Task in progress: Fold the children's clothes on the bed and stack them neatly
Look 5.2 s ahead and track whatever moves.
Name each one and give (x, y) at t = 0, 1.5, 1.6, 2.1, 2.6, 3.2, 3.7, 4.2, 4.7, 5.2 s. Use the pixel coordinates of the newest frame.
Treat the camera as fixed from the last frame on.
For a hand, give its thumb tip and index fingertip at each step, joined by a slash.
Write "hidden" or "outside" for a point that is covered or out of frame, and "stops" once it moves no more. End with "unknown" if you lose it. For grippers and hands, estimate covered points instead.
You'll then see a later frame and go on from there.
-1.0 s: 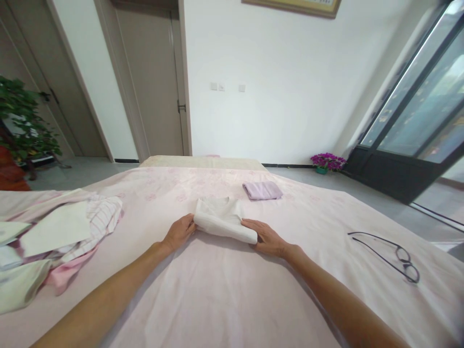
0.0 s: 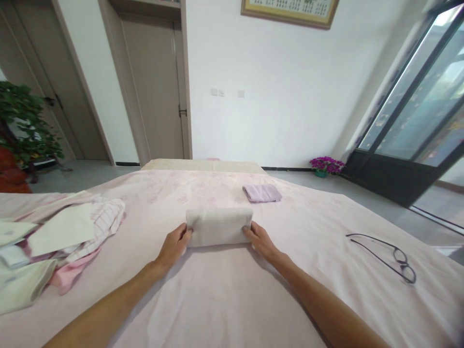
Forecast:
pale grey folded garment: (219, 227) (218, 225) (218, 225) (219, 218) (217, 237) (218, 237) (219, 237) (216, 236) (223, 235) (227, 238)
left hand: (192, 230)/(190, 237) (199, 217)/(195, 215) (202, 218)/(196, 219) (190, 221)/(195, 216) (172, 237)/(184, 231) (189, 240)/(198, 241) (187, 242)/(191, 243) (202, 255)/(212, 239) (201, 245)/(213, 239) (226, 271)/(236, 264)
right hand: (245, 228)/(242, 231) (240, 221)/(242, 219) (240, 223)/(243, 223) (248, 221)/(246, 217) (262, 235)/(250, 230) (260, 237)/(245, 229) (254, 239)/(245, 240) (219, 255)/(215, 232) (222, 279)/(221, 264) (225, 241)/(228, 247)

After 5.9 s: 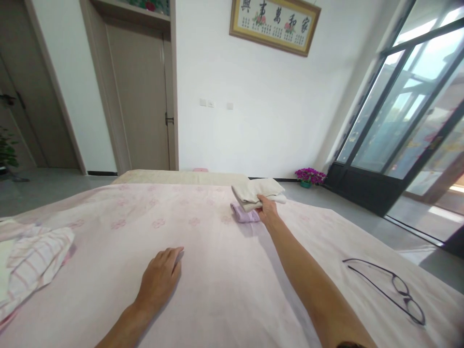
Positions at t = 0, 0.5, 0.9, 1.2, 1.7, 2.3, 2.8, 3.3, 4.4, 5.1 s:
pale grey folded garment: (257, 192) (253, 203) (252, 205) stops
left hand: (177, 262)/(183, 251) (177, 262)/(183, 252) (177, 262)/(184, 253) (178, 261)/(184, 254) (179, 262)/(185, 255) (180, 263)/(186, 256) (177, 263)/(187, 257) (177, 266)/(185, 258) (156, 305)/(162, 278) outside
right hand: (257, 195)/(261, 193) (252, 204)/(255, 203) (254, 205)/(255, 204) (265, 206)/(267, 206) (261, 195)/(267, 188) (240, 201)/(245, 198) (244, 206)/(246, 202) (220, 272)/(221, 253) stops

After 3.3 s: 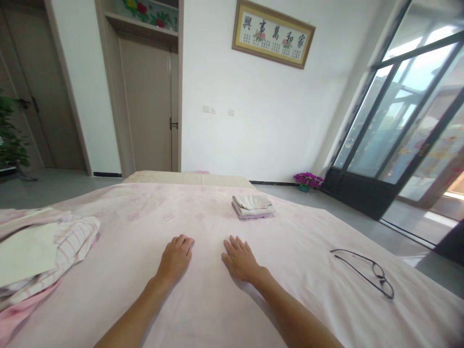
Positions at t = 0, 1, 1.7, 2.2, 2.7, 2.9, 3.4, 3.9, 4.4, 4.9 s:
cream patterned shirt with purple collar: hidden outside outside outside outside outside (163, 275) stops
left hand: (188, 249)/(195, 243) (173, 276)/(177, 258) outside outside outside outside (178, 267)/(186, 254) (175, 275)/(186, 261) stops

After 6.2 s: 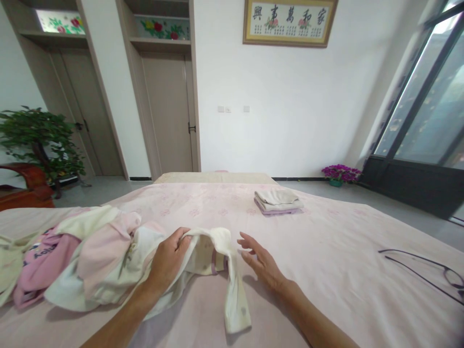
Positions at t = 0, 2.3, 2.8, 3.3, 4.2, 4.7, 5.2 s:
cream patterned shirt with purple collar: (203, 254) (263, 252) (215, 255) (208, 267) (221, 268) (225, 242) (219, 274)
bunch of pink and white clothes: (103, 259) (62, 262) (80, 252) stops
left hand: (190, 237)/(195, 235) (117, 217)/(118, 209) (174, 225)/(179, 225) (189, 240)/(188, 241) (198, 269)/(209, 259) (179, 217)/(181, 213) (160, 188)/(162, 190)
right hand: (245, 253)/(242, 235) (298, 225)/(293, 220) (252, 234)/(248, 228) (240, 262)/(233, 264) (231, 236)/(228, 234) (271, 199)/(270, 204) (291, 187)/(291, 194)

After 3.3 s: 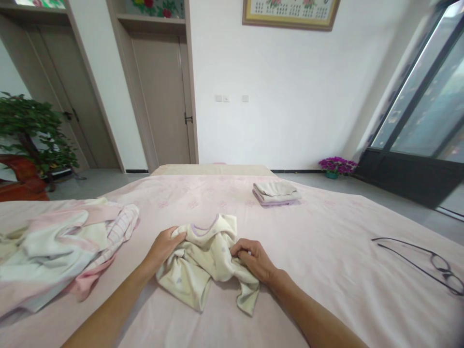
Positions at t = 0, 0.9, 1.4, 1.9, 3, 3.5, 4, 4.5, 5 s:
cream patterned shirt with purple collar: (207, 257) (221, 258) (225, 234) (220, 265) (227, 267) stops
left hand: (188, 232)/(187, 233) (198, 260)/(208, 250) (177, 209)/(179, 206) (155, 179)/(158, 181) (223, 227)/(220, 217) stops
right hand: (240, 252)/(233, 255) (230, 227)/(227, 225) (272, 190)/(271, 195) (294, 177)/(294, 185) (279, 225)/(281, 225) (297, 218)/(297, 220) (283, 214)/(284, 210) (255, 227)/(259, 217) (273, 233)/(273, 221)

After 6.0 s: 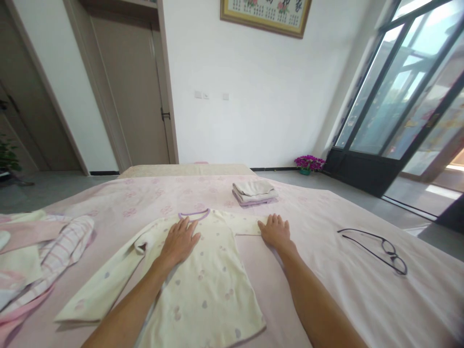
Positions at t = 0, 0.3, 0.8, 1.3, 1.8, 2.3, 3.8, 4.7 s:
cream patterned shirt with purple collar: (202, 275) (202, 275) (202, 275) (189, 281) stops
left hand: (199, 234)/(196, 222) (198, 234)/(196, 221) (194, 235)/(194, 223) (118, 259)/(120, 248) (76, 234)/(71, 238) (114, 233)/(120, 228) (89, 264)/(95, 267) (163, 232)/(161, 222)
right hand: (259, 222)/(268, 214) (212, 223)/(217, 214) (206, 224)/(212, 212) stops

